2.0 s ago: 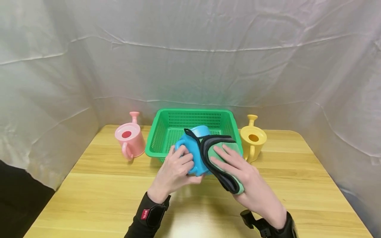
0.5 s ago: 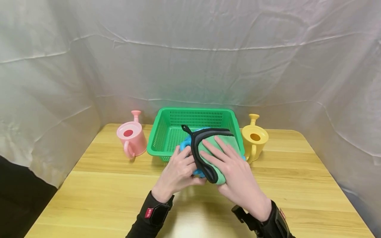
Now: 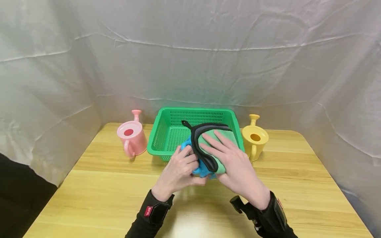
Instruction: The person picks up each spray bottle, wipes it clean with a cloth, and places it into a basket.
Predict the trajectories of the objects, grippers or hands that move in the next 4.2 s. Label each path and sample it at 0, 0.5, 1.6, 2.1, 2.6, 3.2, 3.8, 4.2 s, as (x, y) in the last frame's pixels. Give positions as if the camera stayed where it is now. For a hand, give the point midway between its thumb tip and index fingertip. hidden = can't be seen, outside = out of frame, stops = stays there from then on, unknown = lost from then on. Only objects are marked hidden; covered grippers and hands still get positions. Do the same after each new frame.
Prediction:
blue watering can: (190, 149) (192, 140) (188, 147) (192, 151) (197, 151) (193, 142) (188, 138) (184, 134)
green cloth with black trim: (214, 146) (216, 162) (211, 146) (213, 148) (216, 145) (257, 145) (256, 151) (257, 150)
left hand: (202, 173) (205, 169) (199, 170) (199, 172) (198, 170) (193, 160) (186, 154) (179, 147)
right hand: (212, 157) (212, 174) (209, 157) (214, 159) (215, 143) (273, 136) (273, 143) (273, 143)

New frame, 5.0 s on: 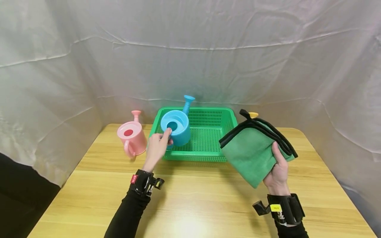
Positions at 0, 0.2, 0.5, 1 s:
blue watering can: (176, 128) (176, 129) (175, 133) (179, 135)

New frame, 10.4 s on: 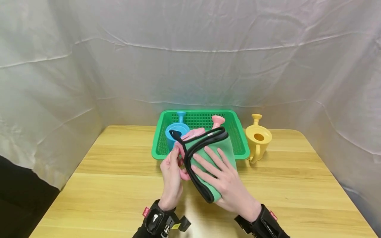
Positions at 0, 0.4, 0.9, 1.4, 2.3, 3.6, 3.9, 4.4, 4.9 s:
pink watering can: (188, 145) (191, 148) (187, 154) (192, 156) (194, 157) (193, 157) (194, 161) (191, 157) (193, 149)
green cloth with black trim: (210, 162) (213, 167) (210, 159) (216, 164) (220, 168) (220, 171) (218, 164) (216, 168) (214, 173)
left hand: (182, 150) (184, 149) (184, 151) (184, 153) (180, 154) (182, 151) (187, 157) (185, 153) (181, 149)
right hand: (197, 175) (202, 180) (200, 171) (210, 178) (215, 182) (212, 186) (208, 176) (207, 181) (204, 188)

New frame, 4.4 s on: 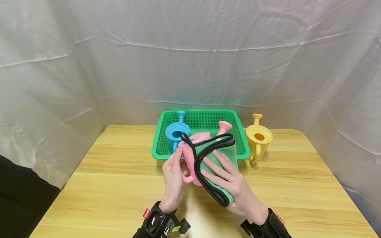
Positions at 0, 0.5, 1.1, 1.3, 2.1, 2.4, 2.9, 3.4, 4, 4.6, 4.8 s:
pink watering can: (191, 156) (193, 148) (184, 151) (187, 147) (192, 141) (191, 138) (192, 141) (197, 132) (192, 143) (192, 134) (189, 145)
green cloth with black trim: (216, 167) (214, 172) (209, 159) (210, 164) (210, 168) (208, 164) (210, 170) (207, 159) (211, 171) (207, 160) (209, 166)
right hand: (207, 180) (204, 187) (197, 172) (198, 177) (195, 178) (193, 176) (197, 184) (195, 172) (198, 183) (193, 171) (197, 178)

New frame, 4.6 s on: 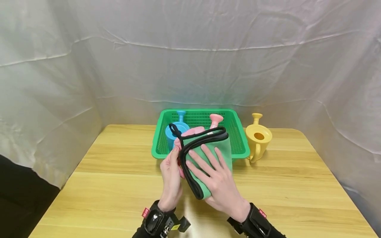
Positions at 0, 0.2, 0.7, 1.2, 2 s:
pink watering can: (192, 134) (189, 144) (191, 145) (188, 150) (192, 155)
green cloth with black trim: (207, 159) (208, 165) (211, 167) (209, 162) (215, 158)
right hand: (193, 171) (196, 177) (201, 180) (200, 175) (206, 171)

